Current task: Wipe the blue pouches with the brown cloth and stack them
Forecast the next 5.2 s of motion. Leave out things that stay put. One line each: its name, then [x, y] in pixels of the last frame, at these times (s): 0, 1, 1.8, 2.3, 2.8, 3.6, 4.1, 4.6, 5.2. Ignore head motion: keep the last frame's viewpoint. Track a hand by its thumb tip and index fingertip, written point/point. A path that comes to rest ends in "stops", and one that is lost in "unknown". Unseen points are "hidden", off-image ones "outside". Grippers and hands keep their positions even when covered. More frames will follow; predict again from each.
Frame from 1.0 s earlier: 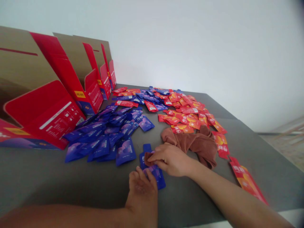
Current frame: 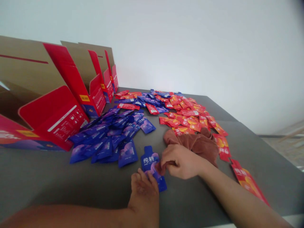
brown cloth: [196, 144] [197, 146] [197, 143] [197, 144] [187, 139] [176, 132] [178, 133] [183, 135] [192, 138]
blue pouch: [152, 168] hidden [140, 156] [137, 153] [134, 149] [133, 147] [133, 147] [132, 147] [131, 149]
right hand: [169, 168]/[163, 176] [157, 174]/[152, 179] [164, 148]/[155, 147] [163, 149]/[154, 148] [178, 118]/[173, 121] [160, 113]/[160, 110] [161, 113]/[161, 110] unknown

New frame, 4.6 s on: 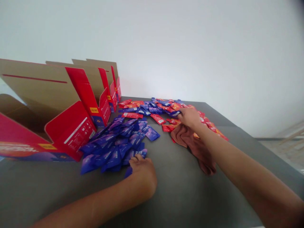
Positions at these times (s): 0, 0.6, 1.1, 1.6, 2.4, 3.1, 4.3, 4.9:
brown cloth: [186, 141] [196, 145] [197, 146] [198, 146] [198, 148] [195, 147] stops
blue pouch: [139, 156] [137, 157] [137, 156] [139, 159] [138, 165] stops
blue pouch: hidden [164, 165] [164, 167] [164, 166] [164, 169] [160, 170] stops
left hand: [150, 171]/[145, 164] [151, 172]/[145, 166] [144, 168]/[144, 166] [153, 186]/[154, 174] [158, 202]/[165, 179] [161, 198]/[167, 184] [163, 197]/[167, 182] [165, 196]/[168, 183]

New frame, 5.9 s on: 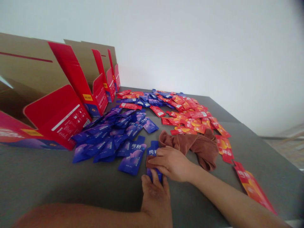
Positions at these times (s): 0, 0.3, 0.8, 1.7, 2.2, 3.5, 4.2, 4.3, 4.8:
right hand: [155, 167]/[149, 166] [159, 152]/[153, 150] [155, 164]/[149, 162] [161, 151]/[155, 149] [161, 150]/[155, 149] [161, 151]/[157, 149] [158, 160]/[152, 159] [155, 170]/[148, 169] [158, 161]/[152, 159]

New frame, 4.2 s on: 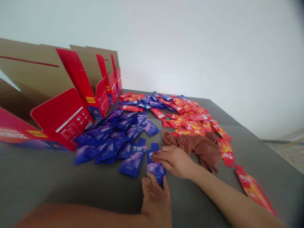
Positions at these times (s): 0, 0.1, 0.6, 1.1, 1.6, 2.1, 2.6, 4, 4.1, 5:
right hand: [159, 163]/[153, 161] [155, 173]/[148, 172] [158, 163]/[153, 161] [160, 158]/[155, 156] [159, 154]/[154, 153] [158, 161]/[152, 160] [156, 169]/[149, 167] [156, 160]/[150, 159] [156, 160]/[150, 158] [155, 167]/[149, 166]

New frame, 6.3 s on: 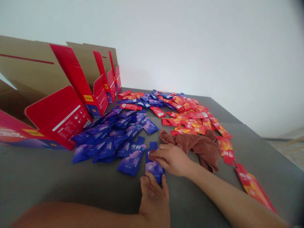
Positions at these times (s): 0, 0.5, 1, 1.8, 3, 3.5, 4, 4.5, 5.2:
right hand: [156, 160]/[150, 158] [157, 164]/[150, 162] [158, 165]/[151, 164] [158, 159]/[152, 156] [157, 161]/[152, 159] [158, 159]/[153, 158] [157, 159]/[151, 158] [157, 155]/[151, 154] [155, 168]/[149, 167]

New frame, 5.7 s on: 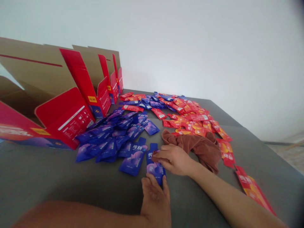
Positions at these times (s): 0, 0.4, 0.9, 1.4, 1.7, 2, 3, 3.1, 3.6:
right hand: [159, 162]/[153, 161] [160, 156]/[154, 155] [158, 158]/[152, 158] [156, 159]/[150, 159] [157, 165]/[151, 163] [157, 159]/[153, 159] [156, 165]/[151, 164] [156, 170]/[150, 170] [157, 170]/[150, 170]

